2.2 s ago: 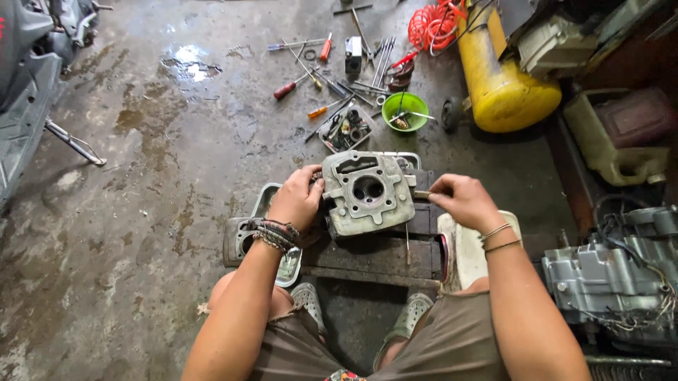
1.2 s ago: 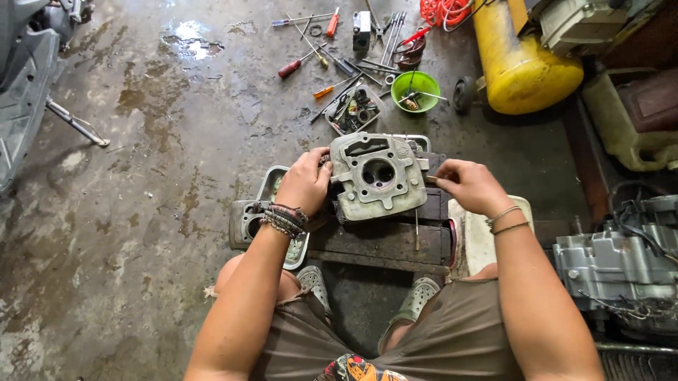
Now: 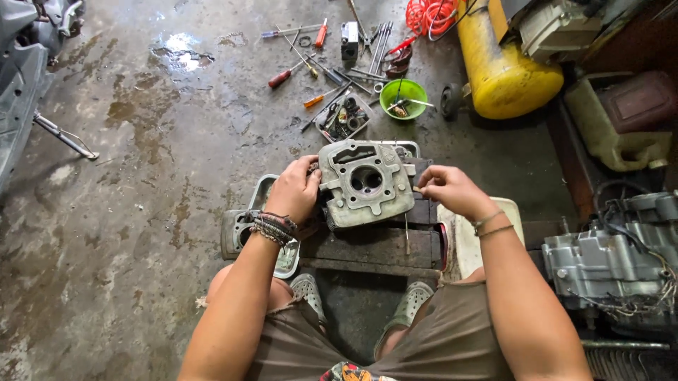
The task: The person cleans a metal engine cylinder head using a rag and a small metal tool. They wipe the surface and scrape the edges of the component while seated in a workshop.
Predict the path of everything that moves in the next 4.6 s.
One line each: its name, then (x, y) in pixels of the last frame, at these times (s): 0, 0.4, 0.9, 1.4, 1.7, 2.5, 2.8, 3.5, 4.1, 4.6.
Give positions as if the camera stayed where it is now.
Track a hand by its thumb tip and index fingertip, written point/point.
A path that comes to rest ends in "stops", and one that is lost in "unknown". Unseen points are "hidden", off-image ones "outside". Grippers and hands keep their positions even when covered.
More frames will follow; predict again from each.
small narrow wire brush: (417, 189) (420, 187) (430, 183) (456, 173) (424, 167) (419, 158) (407, 161) (410, 171) (447, 153) (410, 173)
left hand: (318, 172)/(319, 158) (319, 172)/(319, 158) (318, 172)/(319, 160) (337, 172)/(315, 141) (361, 215)/(324, 140) (358, 236)/(334, 147) stops
right hand: (422, 194)/(418, 188) (426, 192)/(421, 186) (446, 188)/(441, 187) (477, 185)/(468, 182) (449, 185)/(428, 164) (433, 183)/(417, 157) (423, 192)/(409, 169) (426, 200)/(410, 177) (452, 183)/(437, 150) (430, 198)/(412, 182)

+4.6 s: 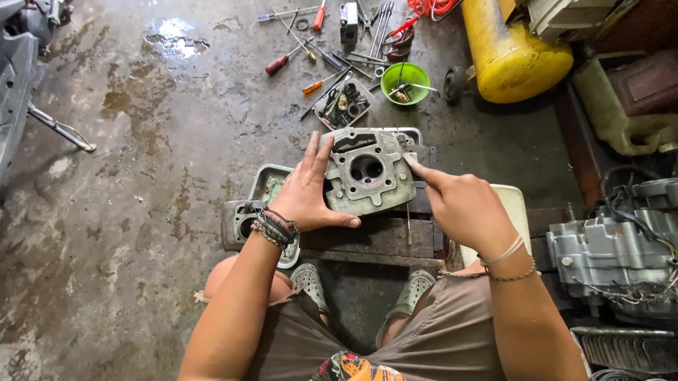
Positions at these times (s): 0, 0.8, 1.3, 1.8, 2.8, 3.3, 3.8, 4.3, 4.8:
small narrow wire brush: (411, 162) (410, 159) (406, 149) (408, 154) (407, 153) (402, 155) (399, 194) (411, 214) (398, 198)
right hand: (431, 188)/(413, 171) (427, 187)/(410, 167) (418, 176)/(403, 155) (420, 183)/(406, 156) (419, 182)/(406, 157) (411, 187)/(400, 160) (409, 234)/(400, 200) (427, 255)/(411, 219) (410, 239)/(398, 203)

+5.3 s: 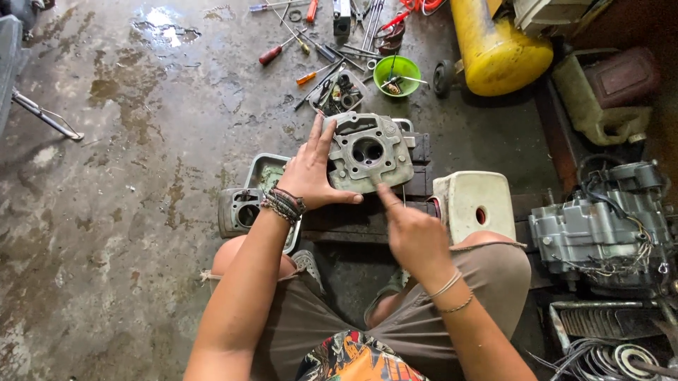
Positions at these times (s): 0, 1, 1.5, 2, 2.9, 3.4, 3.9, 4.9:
small narrow wire brush: (378, 182) (427, 172) (391, 188) (410, 168) (394, 179) (369, 194) (426, 160) (395, 136)
right hand: (393, 218)/(377, 184) (431, 203)/(422, 167) (405, 224)/(393, 196) (417, 203)/(407, 168) (417, 198)/(398, 182) (396, 215)/(372, 196) (432, 192)/(423, 162) (403, 165)/(393, 145)

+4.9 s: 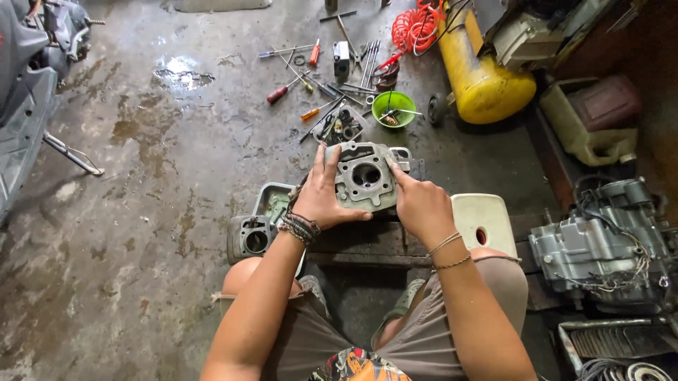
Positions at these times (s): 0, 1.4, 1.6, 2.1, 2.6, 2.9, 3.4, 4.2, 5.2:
small narrow wire brush: (391, 161) (398, 189) (389, 152) (382, 149) (382, 153) (390, 172) (388, 165) (349, 176) (334, 170)
left hand: (371, 220)/(339, 144) (368, 227)/(340, 144) (368, 225)/(339, 145) (369, 225)/(340, 145) (368, 226)/(339, 147) (368, 226)/(338, 146) (367, 224)/(337, 145) (354, 216)/(323, 141) (354, 216)/(319, 179)
right hand: (399, 187)/(389, 169) (405, 222)/(397, 193) (396, 175)/(388, 155) (394, 171)/(383, 152) (392, 174)/(380, 155) (403, 204)/(390, 177) (400, 194)/(389, 168) (363, 202)/(348, 177) (355, 190)/(339, 176)

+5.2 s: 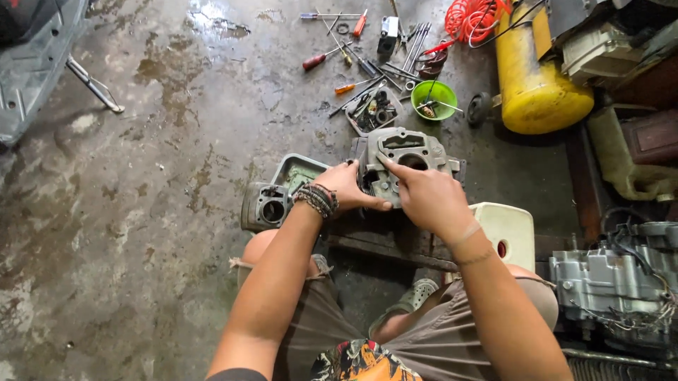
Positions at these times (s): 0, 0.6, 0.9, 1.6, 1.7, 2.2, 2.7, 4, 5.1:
small narrow wire brush: (380, 157) (395, 108) (395, 116) (404, 113) (389, 134) (412, 124) (423, 119) (400, 137) (447, 182)
left hand: (391, 209)/(356, 161) (390, 208)/(357, 172) (392, 212)/(358, 175) (389, 212)/(359, 144) (389, 209)/(364, 136) stops
right hand: (400, 182)/(383, 163) (408, 139)/(397, 125) (402, 148)/(386, 134) (423, 147)/(409, 127) (403, 151)/(390, 134) (420, 150)/(407, 126) (433, 140)/(422, 122) (411, 164)/(397, 139) (455, 213)/(440, 184)

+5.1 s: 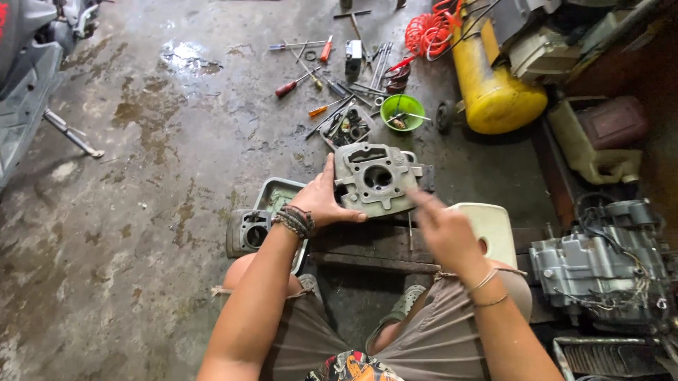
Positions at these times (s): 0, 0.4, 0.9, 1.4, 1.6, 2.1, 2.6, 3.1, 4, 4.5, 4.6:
small narrow wire brush: (408, 187) (415, 184) (400, 205) (425, 201) (439, 198) (422, 177) (385, 167) (407, 170) (396, 142) (429, 135) (410, 154)
left hand: (365, 220)/(331, 153) (365, 219)/(330, 152) (365, 218)/(331, 152) (364, 219)/(331, 152) (365, 218)/(329, 153) (366, 219)/(330, 153) (366, 217)/(331, 153) (387, 193)/(349, 135) (386, 207)/(352, 140) stops
right hand: (419, 215)/(402, 189) (430, 216)/(418, 186) (423, 236)/(406, 209) (432, 234)/(419, 201) (447, 229)/(439, 201) (436, 206)/(421, 177) (406, 182)/(391, 165) (426, 177)/(425, 175) (406, 143)/(420, 146) (436, 137)/(450, 143) (414, 155)/(429, 157)

